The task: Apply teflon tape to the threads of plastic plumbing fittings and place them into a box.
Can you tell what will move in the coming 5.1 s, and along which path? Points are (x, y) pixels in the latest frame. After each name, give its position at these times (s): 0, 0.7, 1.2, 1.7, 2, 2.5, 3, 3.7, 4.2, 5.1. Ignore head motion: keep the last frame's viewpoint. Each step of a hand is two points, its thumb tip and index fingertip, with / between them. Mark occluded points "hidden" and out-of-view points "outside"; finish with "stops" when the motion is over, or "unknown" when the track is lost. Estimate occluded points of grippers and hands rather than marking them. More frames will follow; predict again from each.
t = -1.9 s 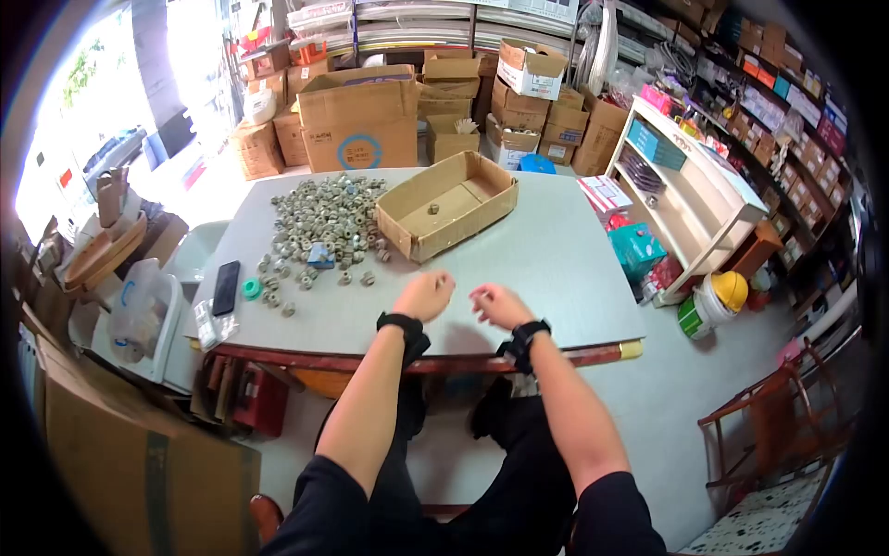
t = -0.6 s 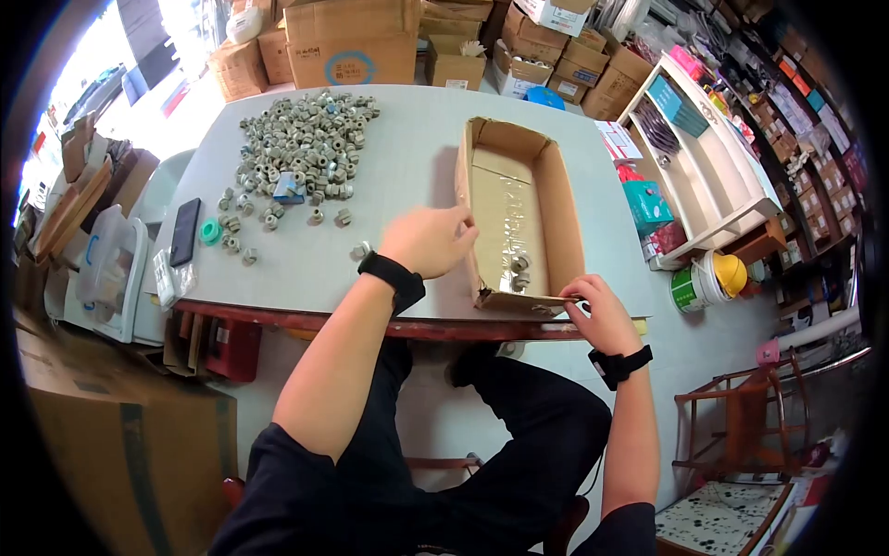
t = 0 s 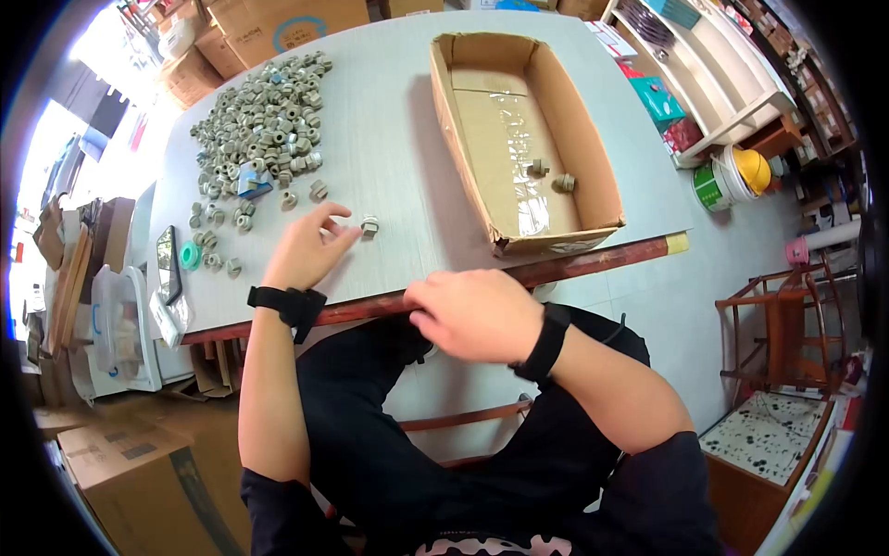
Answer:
gray threaded plastic fitting: (369, 227) (417, 184) (408, 202) (408, 213) (410, 213) (403, 206) (400, 207) (405, 212) (388, 207) (399, 225)
left hand: (351, 230)/(340, 219) (418, 203)/(405, 167) (412, 227)/(391, 182) (407, 238)/(393, 196) (409, 238)/(395, 192) (397, 228)/(387, 176) (396, 234)/(384, 181) (396, 239)/(388, 185) (374, 219)/(377, 173) (396, 255)/(379, 205)
right hand: (425, 317)/(424, 304) (449, 209)/(451, 186) (432, 218)/(432, 197) (433, 219)/(435, 215) (435, 220)/(439, 219) (434, 213)/(432, 215) (426, 221)/(425, 201) (431, 226)/(433, 215) (430, 218)/(426, 217) (426, 229)/(427, 227)

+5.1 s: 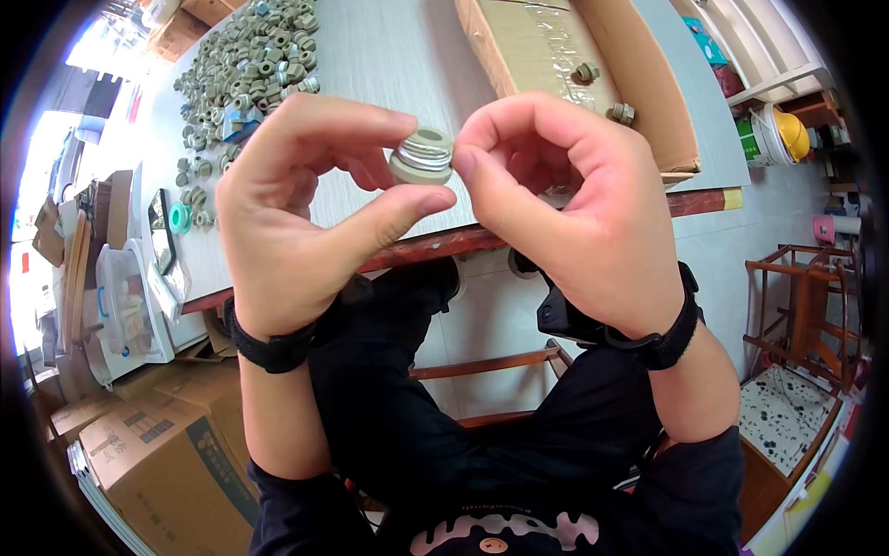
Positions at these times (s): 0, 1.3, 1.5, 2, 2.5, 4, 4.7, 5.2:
gray threaded plastic fitting: (421, 158) (404, 143) (417, 160) (437, 145) (439, 147) (469, 176) (462, 134) (446, 167)
thin strand of white teflon tape: hidden hidden hidden hidden hidden (415, 173) (401, 154) (370, 168)
left hand: (418, 207)/(386, 127) (408, 186)/(385, 103) (417, 203)/(391, 120) (387, 179)/(393, 126) (396, 168)/(396, 152) (378, 175)/(378, 165) (365, 170)/(367, 163) (333, 152)/(339, 151)
right hand: (468, 166)/(469, 162) (455, 167)/(435, 104) (452, 173)/(428, 113) (471, 174)/(444, 102) (462, 175)/(443, 123) (457, 223)/(439, 148) (480, 167)/(455, 112) (460, 200)/(451, 141)

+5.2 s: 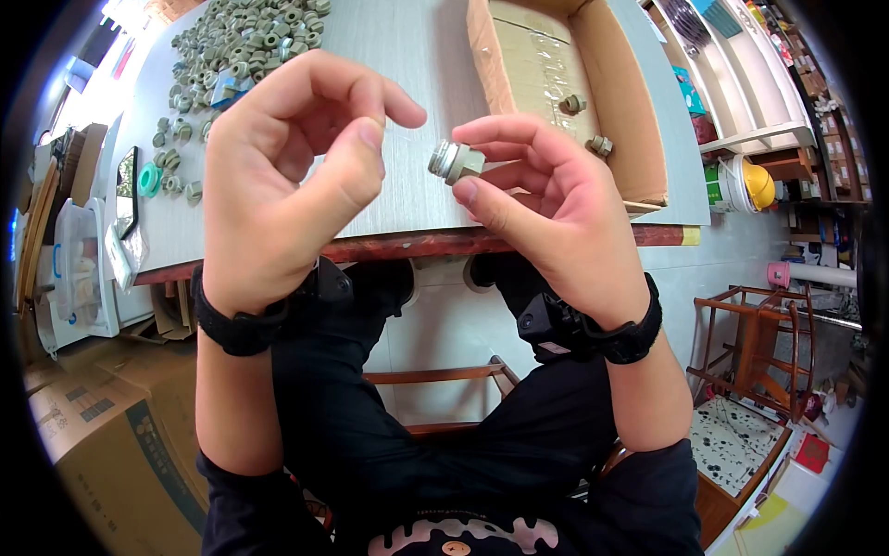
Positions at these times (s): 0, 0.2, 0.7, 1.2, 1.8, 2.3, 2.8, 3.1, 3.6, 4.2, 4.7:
gray threaded plastic fitting: (456, 161) (449, 166) (441, 187) (452, 194) (473, 200) (536, 135) (532, 114) (496, 123) (478, 140) (471, 142) (433, 206)
thin strand of white teflon tape: (406, 142) (392, 142) (384, 147) (379, 146) (383, 154) (433, 127) (476, 121) (469, 133) (456, 156) (438, 189) (410, 181)
left hand: (378, 118)/(376, 120) (372, 103)/(371, 112) (358, 94)/(364, 96) (341, 85)/(351, 78) (325, 79)/(334, 70) (331, 77)/(341, 72) (386, 106)/(397, 40) (450, 134)/(458, 99) (431, 155)/(436, 140) (433, 170)/(432, 155) (382, 99)/(396, 99)
right hand: (466, 193)/(463, 139) (466, 200)/(451, 148) (466, 212)/(443, 161) (483, 217)/(454, 173) (501, 231)/(487, 174) (574, 154)/(539, 82) (583, 124)/(531, 75) (542, 128)/(505, 95) (526, 143)/(492, 107) (486, 160)/(486, 117) (444, 231)/(439, 181)

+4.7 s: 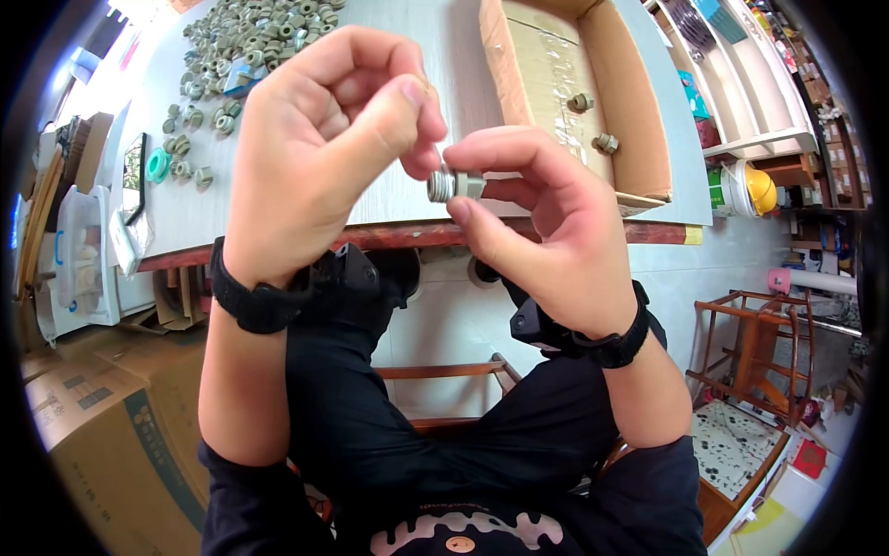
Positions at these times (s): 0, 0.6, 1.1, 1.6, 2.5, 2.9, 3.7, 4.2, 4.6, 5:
gray threaded plastic fitting: (454, 185) (524, 124) (505, 141) (475, 180) (526, 134) (530, 162) (506, 155) (562, 139) (538, 153) (539, 148)
thin strand of white teflon tape: (438, 156) (495, 117) (428, 133) (459, 124) (484, 211) (462, 138) (476, 186) (453, 149) (452, 146) (452, 157)
left hand: (416, 77)/(426, 80) (436, 101)/(447, 71) (460, 129)/(461, 124) (446, 114)/(450, 106) (483, 174)/(481, 171) (440, 131)/(442, 129) (483, 129)/(474, 130) (475, 163)/(480, 146) (486, 166)/(506, 122) (499, 172)/(504, 146)
right hand: (464, 209)/(460, 161) (564, 127)/(523, 93) (546, 132)/(505, 104) (504, 159)/(482, 136) (568, 122)/(529, 115) (563, 134)/(518, 134) (528, 138)/(516, 133) (607, 122)/(553, 105) (586, 137)/(537, 117) (588, 134)/(534, 111)

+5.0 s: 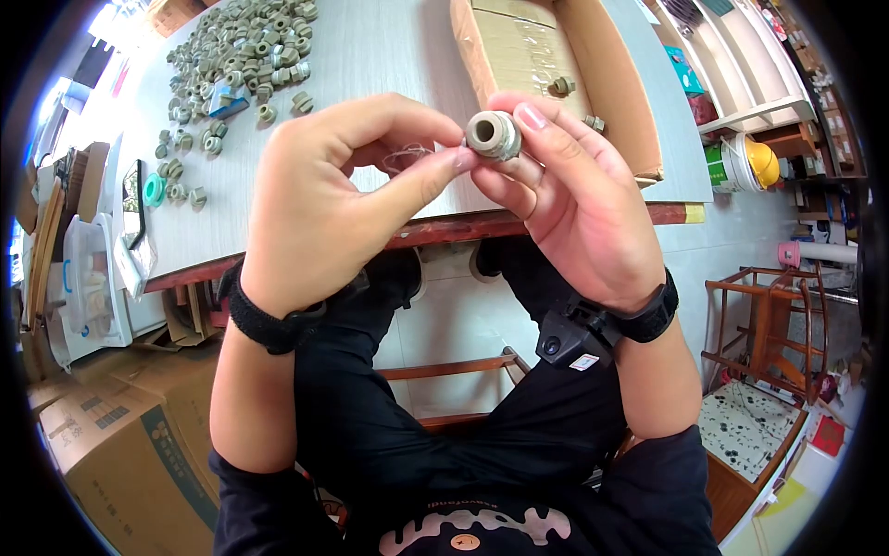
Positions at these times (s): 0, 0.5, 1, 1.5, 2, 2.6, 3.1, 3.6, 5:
gray threaded plastic fitting: (493, 136) (486, 147) (476, 183) (457, 177) (498, 127) (474, 130) (464, 123) (500, 121) (479, 116)
thin strand of white teflon tape: (403, 157) (387, 158) (369, 145) (421, 164) (453, 186) (421, 169) (421, 158) (426, 140) (360, 129)
left hand: (452, 165)/(455, 139) (449, 169)/(459, 130) (424, 144)/(432, 132) (415, 130)/(425, 130) (446, 170)/(442, 172) (461, 153)/(453, 149) (438, 137)/(434, 142) (421, 139)/(413, 143) (389, 116)/(399, 103)
right hand: (541, 114)/(485, 99) (528, 114)/(464, 111) (511, 132)/(446, 147) (464, 151)/(450, 155) (534, 106)/(506, 106) (517, 112)/(486, 110) (488, 126)/(462, 110) (539, 101)/(469, 117) (509, 122)/(494, 90)

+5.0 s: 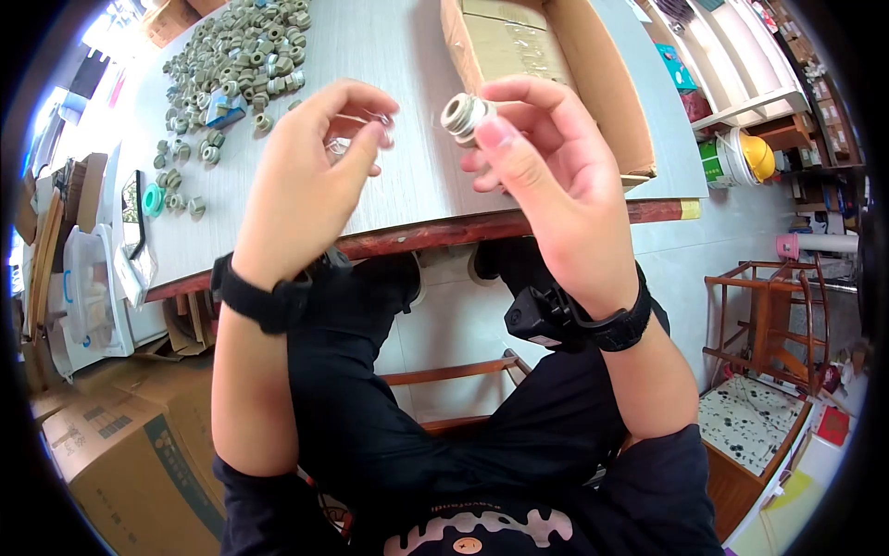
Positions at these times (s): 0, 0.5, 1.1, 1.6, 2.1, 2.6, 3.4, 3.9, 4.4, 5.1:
gray threaded plastic fitting: (468, 120) (448, 143) (442, 153) (446, 150) (458, 147) (455, 152) (468, 149) (456, 160) (494, 126) (463, 152)
thin strand of white teflon tape: (354, 136) (363, 173) hidden hidden hidden hidden hidden hidden hidden hidden
left hand: (382, 123)/(392, 109) (380, 113)/(385, 93) (403, 156)/(408, 147) (393, 168)/(398, 140) (397, 165)/(420, 137) (408, 161)/(408, 150) (397, 150)/(414, 133) (409, 168)/(407, 159) (391, 141)/(400, 135) (415, 160)/(433, 132)
right hand: (497, 124)/(482, 94) (453, 167)/(458, 128) (443, 175)/(450, 131) (453, 181)/(464, 128) (459, 181)/(478, 131) (461, 191)/(479, 143) (465, 204)/(496, 169) (464, 206)/(485, 166) (537, 129)/(483, 97) (496, 144)/(455, 126)

